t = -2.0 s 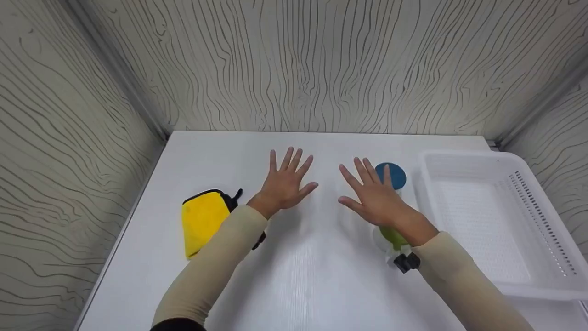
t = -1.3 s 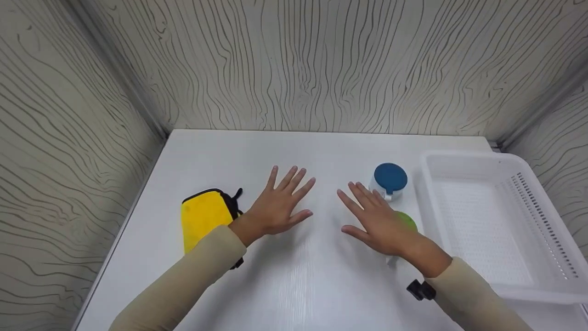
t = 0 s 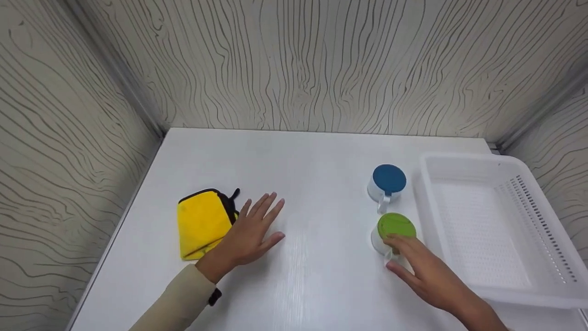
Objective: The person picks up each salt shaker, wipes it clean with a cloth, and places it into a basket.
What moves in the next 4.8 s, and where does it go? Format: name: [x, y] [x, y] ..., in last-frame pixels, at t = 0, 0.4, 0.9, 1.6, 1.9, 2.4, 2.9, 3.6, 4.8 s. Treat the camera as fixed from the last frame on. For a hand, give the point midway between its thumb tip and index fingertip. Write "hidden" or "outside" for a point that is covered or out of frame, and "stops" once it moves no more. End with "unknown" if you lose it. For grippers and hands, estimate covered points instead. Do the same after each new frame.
left hand: [291, 225] [264, 219] [228, 215] [199, 228] [192, 232] [192, 230] [193, 223] stops
right hand: [390, 258] [396, 269] [402, 272] [402, 268] [405, 266] [402, 264] [397, 263] [400, 264] [410, 259]

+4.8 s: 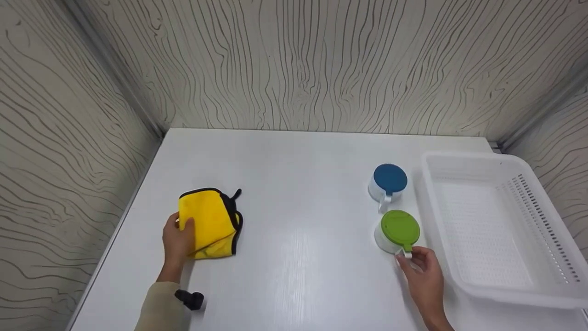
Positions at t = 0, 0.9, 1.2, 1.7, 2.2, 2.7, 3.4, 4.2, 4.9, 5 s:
yellow cloth with black trim: [210, 222] [211, 223] [211, 223] [211, 222] [211, 219] [213, 217] [226, 206] [246, 226] [274, 240] [280, 241]
salt shaker with green lid: [398, 232] [395, 229] [395, 229] [395, 230] [390, 232] [386, 232] [372, 228] [361, 224] [346, 220] [344, 219]
left hand: [193, 223] [195, 224] [194, 225] [195, 224] [194, 217] [199, 211] [221, 207] [249, 220] [279, 232] [283, 234]
right hand: [411, 259] [419, 251] [418, 248] [418, 248] [416, 248] [413, 248] [402, 240] [391, 234] [376, 229] [374, 229]

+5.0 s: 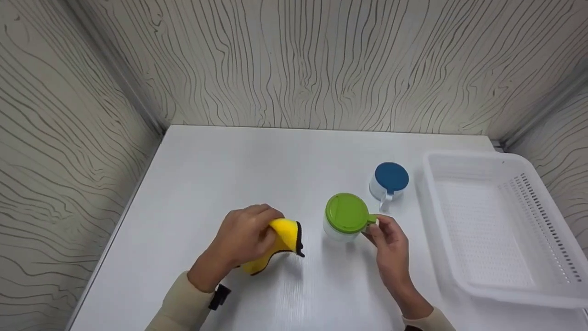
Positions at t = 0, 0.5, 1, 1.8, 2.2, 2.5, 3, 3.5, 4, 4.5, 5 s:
yellow cloth with black trim: [281, 239] [298, 252] [319, 259] [354, 247] [356, 244] [356, 244] [350, 243] [338, 241] [329, 233] [317, 223] [311, 215]
left hand: [284, 232] [311, 248] [337, 254] [363, 243] [361, 239] [359, 239] [352, 240] [340, 235] [330, 227] [320, 216] [318, 206]

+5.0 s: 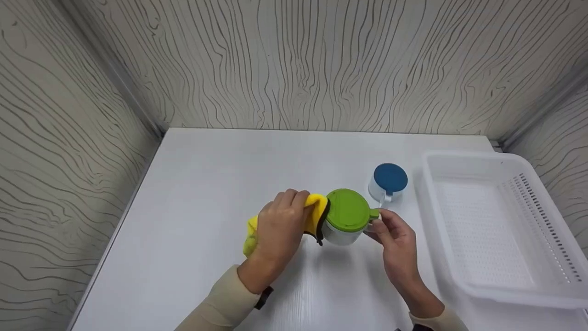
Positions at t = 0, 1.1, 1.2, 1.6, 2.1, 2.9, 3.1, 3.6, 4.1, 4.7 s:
yellow cloth with black trim: [311, 217] [324, 234] [332, 237] [364, 243] [366, 239] [363, 238] [361, 238] [347, 237] [330, 227] [318, 212]
salt shaker with green lid: [345, 216] [352, 205] [351, 203] [344, 201] [342, 201] [343, 201] [345, 201] [349, 200] [354, 204] [352, 207]
left hand: [317, 208] [331, 230] [338, 232] [369, 240] [370, 236] [360, 237] [359, 238] [344, 234] [331, 224] [319, 208]
right hand: [377, 222] [383, 213] [382, 213] [378, 213] [379, 214] [376, 213] [378, 213] [381, 211] stops

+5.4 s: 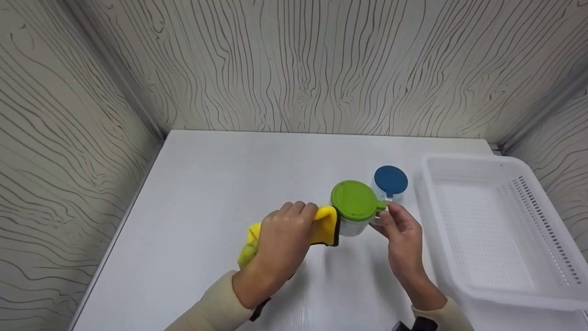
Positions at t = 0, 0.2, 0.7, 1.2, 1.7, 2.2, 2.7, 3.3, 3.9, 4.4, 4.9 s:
yellow cloth with black trim: [320, 227] [329, 231] [367, 243] [378, 239] [377, 239] [365, 240] [346, 236] [328, 222] [316, 208] [315, 213] [313, 238]
left hand: [319, 225] [330, 228] [369, 239] [380, 234] [377, 234] [366, 236] [349, 232] [332, 217] [320, 203] [323, 205] [335, 212]

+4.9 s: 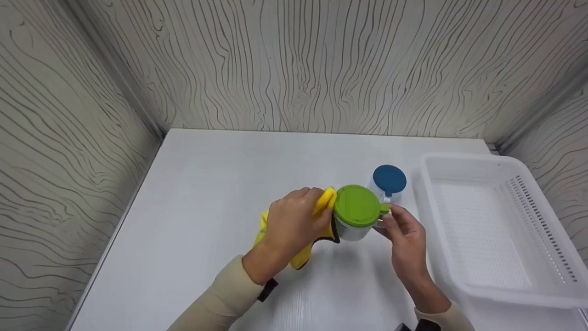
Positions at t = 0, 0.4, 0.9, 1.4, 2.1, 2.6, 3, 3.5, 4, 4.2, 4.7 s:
yellow cloth with black trim: [312, 236] [310, 235] [305, 228] [304, 218] [309, 210] [296, 181] [291, 181] [303, 206] [300, 213] [299, 215] [297, 217]
salt shaker with green lid: [356, 211] [353, 212] [351, 215] [345, 220] [342, 223] [340, 228] [340, 227] [345, 222] [347, 221] [348, 220] [352, 217]
left hand: [334, 211] [334, 208] [336, 200] [341, 196] [359, 198] [370, 208] [365, 207] [349, 198] [340, 201] [338, 201] [334, 205]
right hand: [388, 217] [385, 218] [383, 219] [378, 222] [374, 224] [373, 224] [372, 224] [377, 224] [379, 222] [380, 222] [385, 220]

